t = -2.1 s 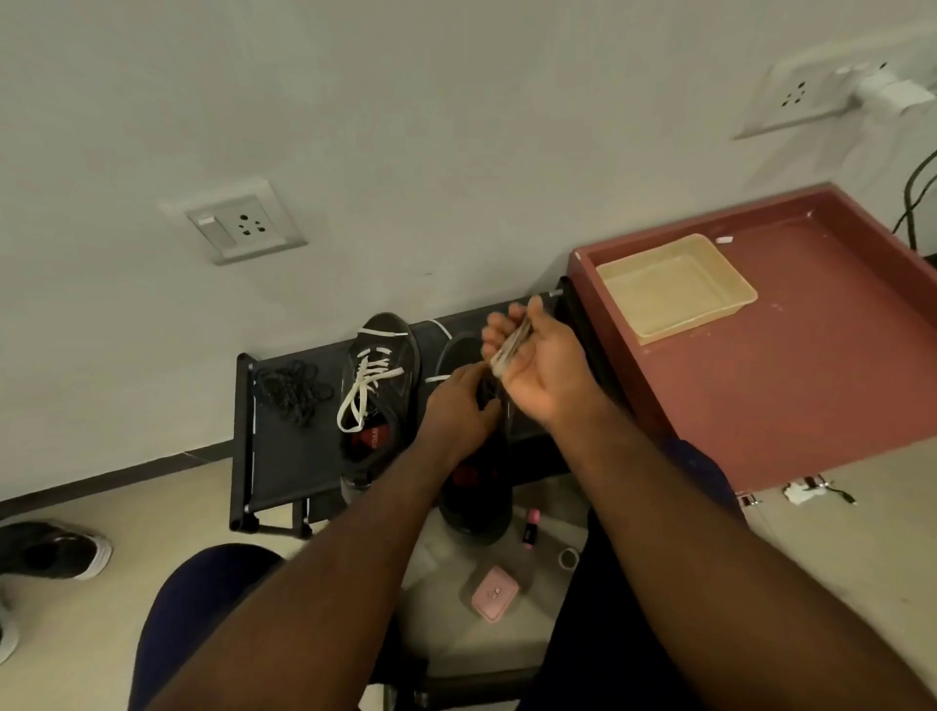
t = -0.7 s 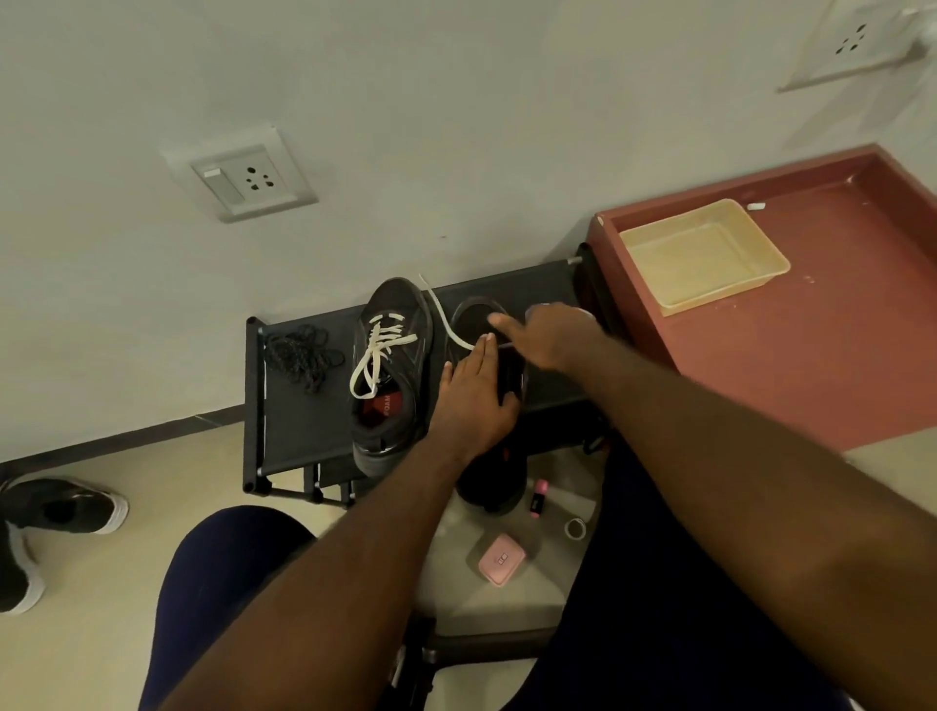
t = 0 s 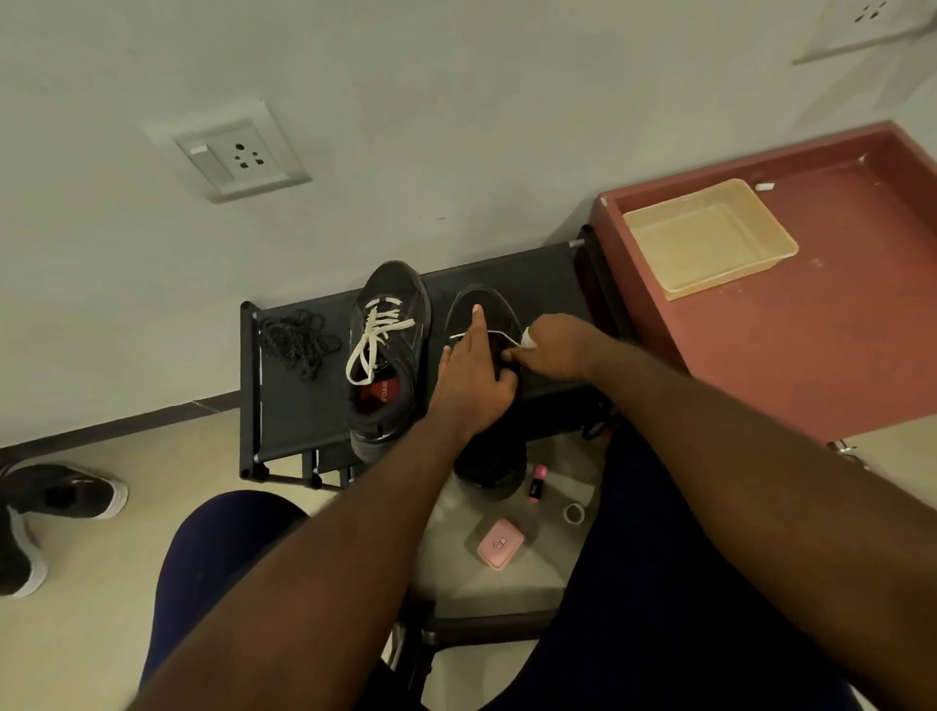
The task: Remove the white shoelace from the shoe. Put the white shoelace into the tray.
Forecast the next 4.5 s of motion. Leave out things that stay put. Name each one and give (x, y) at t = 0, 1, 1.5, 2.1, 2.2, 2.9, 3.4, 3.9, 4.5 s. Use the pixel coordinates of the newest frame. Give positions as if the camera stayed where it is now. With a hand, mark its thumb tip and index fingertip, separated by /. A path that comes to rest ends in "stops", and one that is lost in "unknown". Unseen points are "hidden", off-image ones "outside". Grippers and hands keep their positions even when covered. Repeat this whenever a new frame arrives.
black sneaker (right foot): (486, 393) (487, 394) (487, 394) (487, 394) (487, 394) (487, 394) (480, 395) (464, 343) (468, 338)
white shoelace: (524, 339) (566, 325) (555, 338) (556, 291) (550, 282) (554, 283) stops
left hand: (508, 371)/(473, 305) (548, 304)/(576, 334) (524, 303)/(551, 321) (545, 306)/(553, 309) (544, 299)/(547, 298) (494, 297)/(507, 301) (385, 386)/(392, 370) (377, 401)/(378, 398) (407, 431)/(394, 424)
right hand: (507, 346)/(541, 361) (558, 287)/(574, 333) (555, 312)/(547, 301) (569, 270)/(563, 262) (566, 262)/(559, 255) (570, 276)/(575, 251) (488, 408)/(511, 384) (506, 358)/(503, 353) (498, 337)/(505, 323)

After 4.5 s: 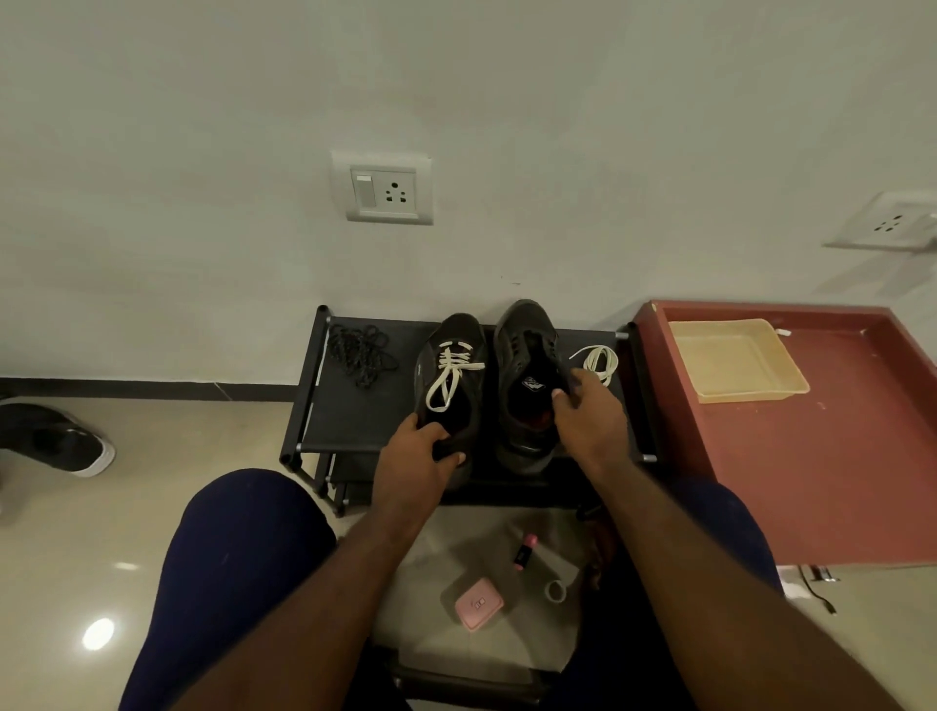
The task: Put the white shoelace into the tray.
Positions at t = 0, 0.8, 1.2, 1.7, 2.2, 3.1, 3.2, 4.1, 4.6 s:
black sneaker (left foot): (448, 396) (451, 449) stops
white shoelace: (452, 369) (456, 424) (459, 427) (461, 428) (461, 427) (450, 424) stops
left hand: (459, 455)/(447, 445) (462, 500)/(443, 484) (453, 427)/(449, 461) (459, 424)/(460, 436) (446, 431)/(445, 442) (465, 451)/(452, 453) (465, 451)/(454, 454) (412, 430)/(418, 433) (461, 462)/(451, 452)
right hand: (557, 393)/(563, 383) (481, 492)/(490, 467) (483, 503)/(488, 477) (483, 507)/(490, 482) (484, 509)/(491, 479) stops

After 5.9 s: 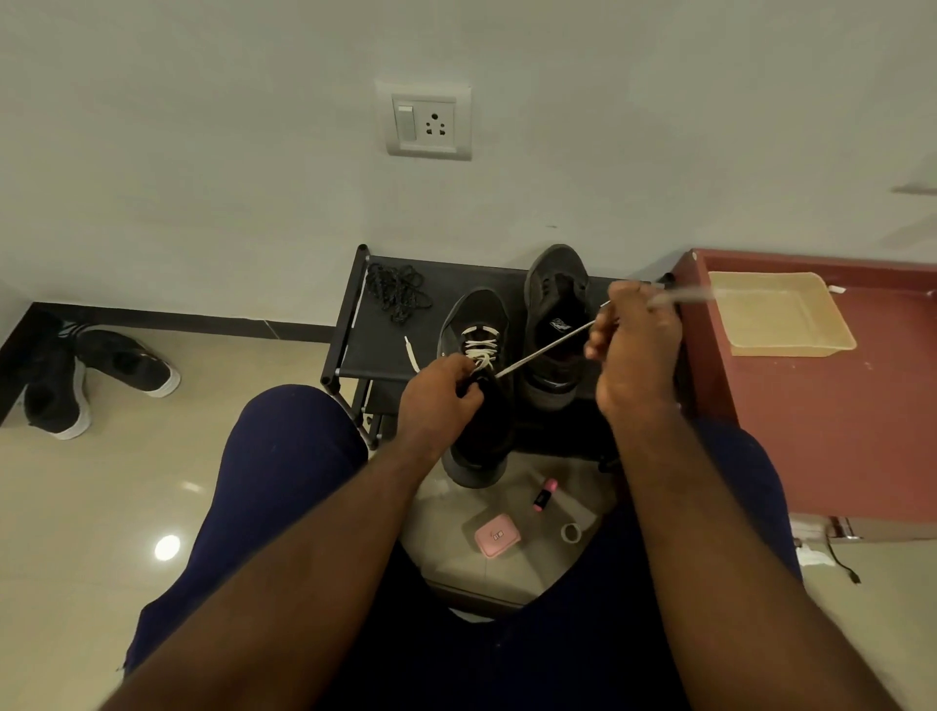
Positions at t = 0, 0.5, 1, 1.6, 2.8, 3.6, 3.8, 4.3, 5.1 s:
left hand: (477, 386)/(474, 366) (475, 367)/(468, 376) (396, 356)/(360, 340) (465, 392)/(458, 395) (466, 391)/(455, 383) (458, 377)/(460, 375) (458, 380)/(463, 372) (453, 380)/(459, 377) (449, 381)/(457, 393)
right hand: (612, 292)/(612, 293) (495, 411)/(516, 375) (507, 400)/(507, 394) (484, 415)/(504, 404) (497, 397)/(496, 373) (483, 389)/(479, 388) (475, 398)/(478, 391) (470, 400)/(480, 403) (470, 391)/(474, 382)

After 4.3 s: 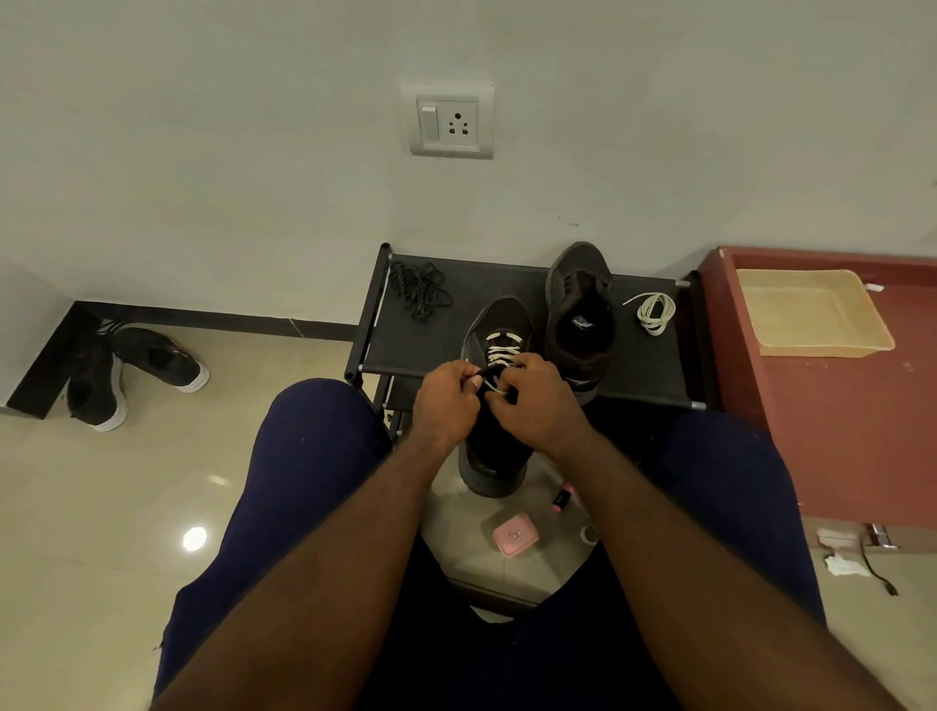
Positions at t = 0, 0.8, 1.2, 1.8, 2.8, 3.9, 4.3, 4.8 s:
right hand: (491, 397)/(500, 401) (491, 388)/(495, 379) (500, 406)/(499, 406) (508, 406)/(500, 402) (524, 383)/(526, 388) (526, 376)/(531, 385) (493, 382)/(498, 369) (523, 357)/(517, 359)

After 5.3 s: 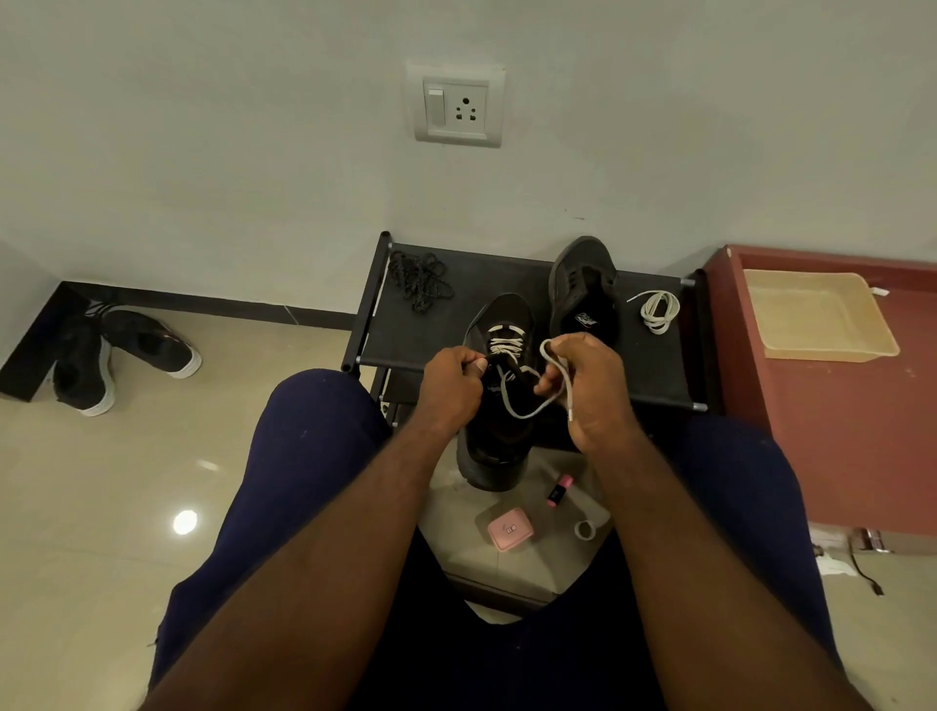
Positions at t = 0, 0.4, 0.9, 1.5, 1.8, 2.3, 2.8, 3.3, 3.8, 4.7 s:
white shoelace: (515, 368) (507, 365) (504, 365) (510, 359) (511, 355) stops
left hand: (478, 359)/(486, 367) (494, 364)/(491, 371) (493, 372)/(486, 376) (516, 379)/(510, 371) (519, 384)/(515, 383) (522, 396)/(516, 379) (502, 359)/(506, 358) (502, 354)/(500, 354) (515, 373)/(507, 375) (518, 372)/(511, 372)
right hand: (549, 344)/(543, 354) (525, 392)/(536, 400) (544, 395)/(545, 403) (537, 397)/(536, 397) (536, 398)/(533, 397) (540, 393)/(536, 393) (537, 389)/(537, 388) (537, 390)/(537, 386) (534, 392)/(536, 389) (534, 396)/(537, 397)

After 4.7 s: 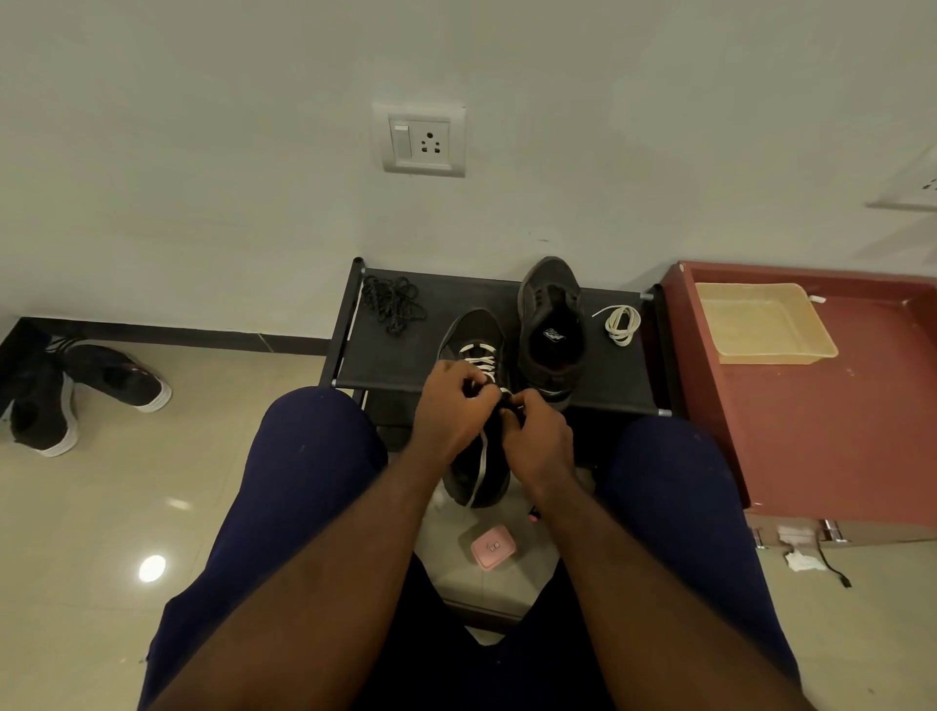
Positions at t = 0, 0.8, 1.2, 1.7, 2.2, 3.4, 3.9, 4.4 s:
white shoelace: (480, 367) (479, 364) (480, 368) (480, 366) (480, 368) (481, 395) (479, 396) (479, 381)
left hand: (490, 386)/(484, 387) (486, 390)/(483, 376) (489, 390)/(487, 397) (491, 397)/(482, 379) (481, 385)/(484, 387) (454, 381)/(457, 390) (468, 397)/(472, 398) (469, 412)/(468, 417)
right hand: (506, 409)/(510, 410) (509, 408)/(510, 410) (509, 406)/(510, 408) (508, 404)/(509, 403) (508, 406)/(509, 406) (518, 400)/(513, 407) (522, 394)/(515, 384) (494, 394)/(493, 401)

